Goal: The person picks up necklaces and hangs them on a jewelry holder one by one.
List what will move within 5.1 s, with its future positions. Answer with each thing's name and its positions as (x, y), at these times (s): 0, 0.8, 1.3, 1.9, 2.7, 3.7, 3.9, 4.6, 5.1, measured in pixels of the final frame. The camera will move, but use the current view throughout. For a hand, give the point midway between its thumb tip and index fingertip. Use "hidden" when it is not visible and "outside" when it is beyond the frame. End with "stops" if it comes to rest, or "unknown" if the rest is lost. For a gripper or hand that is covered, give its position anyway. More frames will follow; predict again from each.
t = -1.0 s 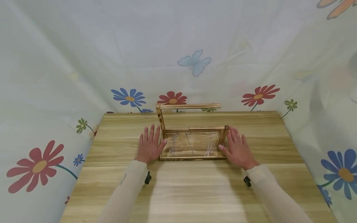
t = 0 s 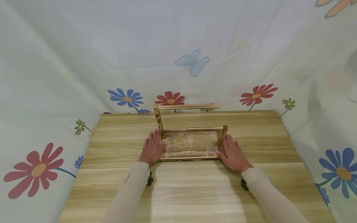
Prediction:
bright silver chain necklace: (209, 146) (209, 146) (209, 146) (209, 146) (207, 147) (208, 144) (208, 143) (204, 142) (200, 140)
right hand: (216, 143) (217, 146) (214, 147) (206, 145) (207, 151) (204, 145) (204, 143) (200, 136) (196, 130)

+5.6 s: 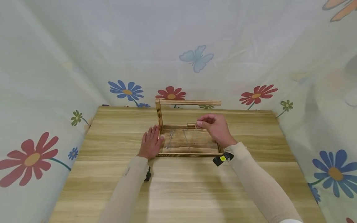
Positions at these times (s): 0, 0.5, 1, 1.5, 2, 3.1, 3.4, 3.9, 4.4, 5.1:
bright silver chain necklace: (195, 133) (190, 128) (188, 126) (186, 123) (187, 122) (193, 119) (197, 118) (204, 117) (208, 116) (215, 114)
right hand: (193, 121) (189, 117) (185, 114) (184, 110) (185, 108) (193, 104) (197, 103) (204, 102) (209, 101) (216, 99)

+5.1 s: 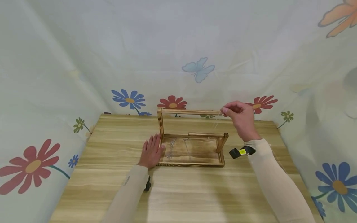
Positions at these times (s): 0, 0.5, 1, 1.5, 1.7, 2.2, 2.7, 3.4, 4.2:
bright silver chain necklace: (216, 123) (220, 122) (221, 121) (218, 121) (217, 121) (215, 121) (212, 121) (209, 122) (204, 121)
right hand: (217, 108) (221, 107) (221, 105) (218, 105) (217, 104) (214, 105) (211, 105) (207, 105) (202, 104)

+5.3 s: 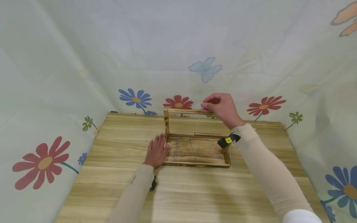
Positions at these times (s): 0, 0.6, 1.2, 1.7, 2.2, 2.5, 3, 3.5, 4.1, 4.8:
bright silver chain necklace: (200, 120) (195, 120) (190, 121) (185, 121) (181, 121) (179, 121) (176, 122) stops
right hand: (198, 104) (193, 104) (187, 104) (182, 105) (177, 105) (176, 105) (173, 106) (171, 107) (172, 106) (176, 109)

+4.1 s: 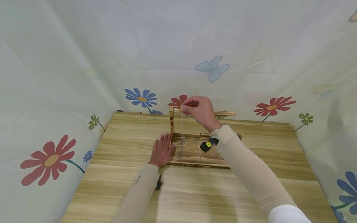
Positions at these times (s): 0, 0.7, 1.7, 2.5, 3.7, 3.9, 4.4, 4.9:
right hand: (178, 107) (182, 109) (189, 132) (197, 152) unknown

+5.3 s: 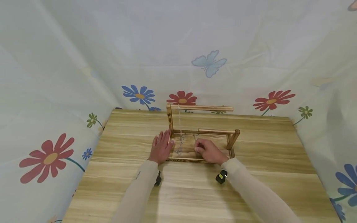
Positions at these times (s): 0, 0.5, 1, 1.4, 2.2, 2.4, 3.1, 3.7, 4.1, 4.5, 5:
thin dark silver chain necklace: (196, 143) (195, 144) (195, 144) (194, 143) (194, 141) (194, 139) (193, 135) (190, 129) (193, 126) (196, 122) (199, 119)
right hand: (191, 148) (189, 145) (189, 143) (187, 139) (187, 133) (187, 128) (187, 121) (188, 112) (189, 109) (193, 105) (198, 102)

